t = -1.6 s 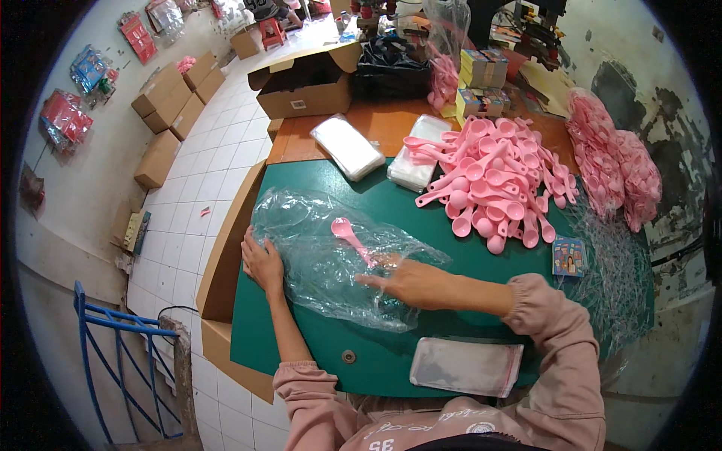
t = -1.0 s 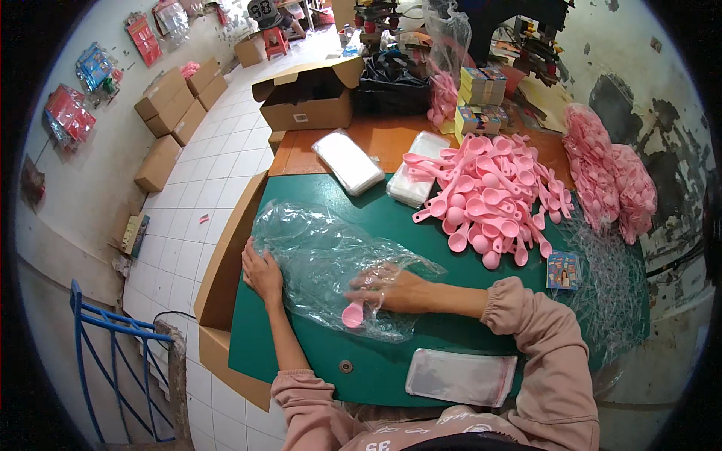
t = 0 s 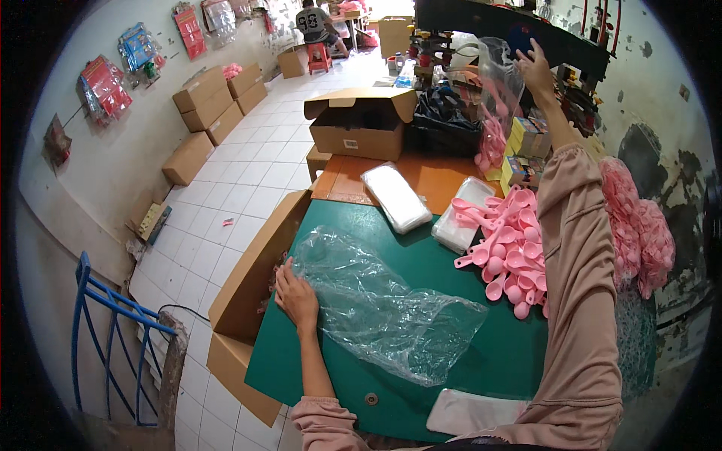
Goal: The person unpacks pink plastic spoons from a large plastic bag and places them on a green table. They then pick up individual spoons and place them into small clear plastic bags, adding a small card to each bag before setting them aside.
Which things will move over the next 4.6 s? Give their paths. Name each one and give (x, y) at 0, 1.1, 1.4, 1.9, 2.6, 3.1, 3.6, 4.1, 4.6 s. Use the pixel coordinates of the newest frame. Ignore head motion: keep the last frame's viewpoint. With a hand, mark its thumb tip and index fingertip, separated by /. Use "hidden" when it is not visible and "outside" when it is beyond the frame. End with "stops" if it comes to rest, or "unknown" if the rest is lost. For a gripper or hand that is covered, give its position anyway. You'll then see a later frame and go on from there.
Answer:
large clear plastic bag: (381, 309) (466, 359) (690, 283) hidden hidden hidden hidden hidden hidden
pink plastic spoon: hidden hidden hidden hidden (570, 281) (532, 408) (544, 401) (524, 403) (529, 378)
small clear plastic bag: (478, 413) (478, 413) (478, 413) (478, 413) (479, 410) (484, 408) (476, 409) (476, 403) (467, 395)
left hand: (298, 281)/(286, 261) (414, 399)/(430, 380) (360, 372)/(361, 354) (391, 369)/(394, 354) (488, 400)/(490, 390) (486, 396)/(488, 390) (486, 399)/(492, 393) (479, 394)/(476, 390) (488, 388)/(488, 370)
right hand: (514, 58)/(522, 43) (504, 364)/(505, 352) (664, 293)/(682, 298) (635, 289)/(637, 280) (569, 294)/(572, 278) (537, 410)/(539, 404) (557, 402)/(567, 392) (535, 403)/(541, 392) (555, 376)/(567, 367)

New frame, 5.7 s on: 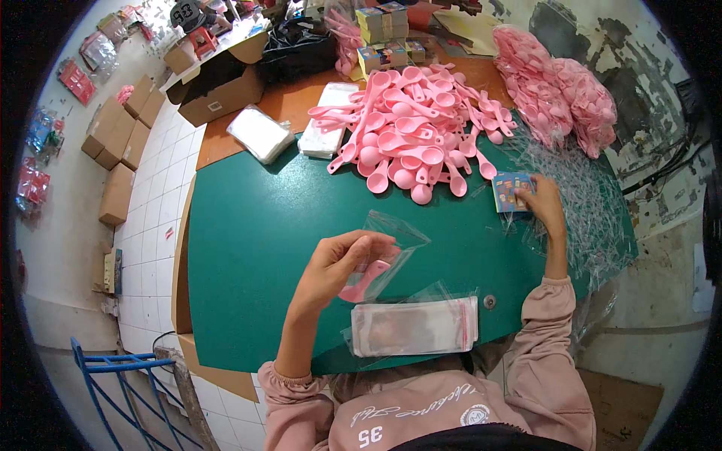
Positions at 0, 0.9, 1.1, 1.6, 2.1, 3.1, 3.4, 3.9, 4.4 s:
pink plastic spoon: (365, 281) (377, 279) (376, 280) (377, 279) (384, 278) (381, 276) (381, 282) stops
small clear plastic bag: (382, 257) (397, 259) (395, 261) (396, 260) (401, 266) (398, 270) stops
picture card with yellow back: (513, 192) (543, 166) (557, 162) (443, 228) (441, 247) (404, 266) (399, 268) (432, 254) (413, 265)
left hand: (369, 239)/(388, 242) (398, 243)/(411, 249) (395, 243)/(408, 248) (396, 242)/(408, 247) (399, 243)/(406, 245) (397, 264)/(392, 223) (392, 273)/(384, 262) (387, 280)/(388, 262) (388, 277)/(393, 255)
right hand: (519, 187)/(528, 175) (542, 171)/(541, 165) (568, 166)/(567, 162) (477, 218)/(467, 210) (472, 235)/(461, 223) (427, 258)/(419, 250) (421, 256)/(416, 241) (453, 239)/(451, 234) (435, 260)/(440, 250)

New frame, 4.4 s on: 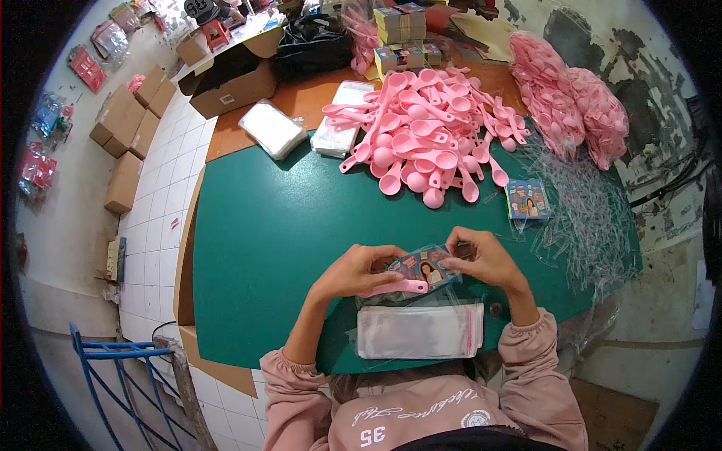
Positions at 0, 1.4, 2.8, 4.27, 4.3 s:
pink plastic spoon: (393, 288) hidden (407, 243) stops
small clear plastic bag: (411, 276) (399, 236) (396, 239) (394, 230) (395, 230)
picture card with yellow back: (425, 268) (396, 219) stops
left hand: (399, 279)/(405, 257) (388, 266)/(373, 237) (384, 260)/(392, 257) (381, 257)/(374, 251) (382, 259)/(374, 249)
right hand: (447, 264)/(452, 255) (413, 285)/(406, 262) (447, 262)/(445, 229) (417, 248)/(422, 241) (417, 248)/(421, 239)

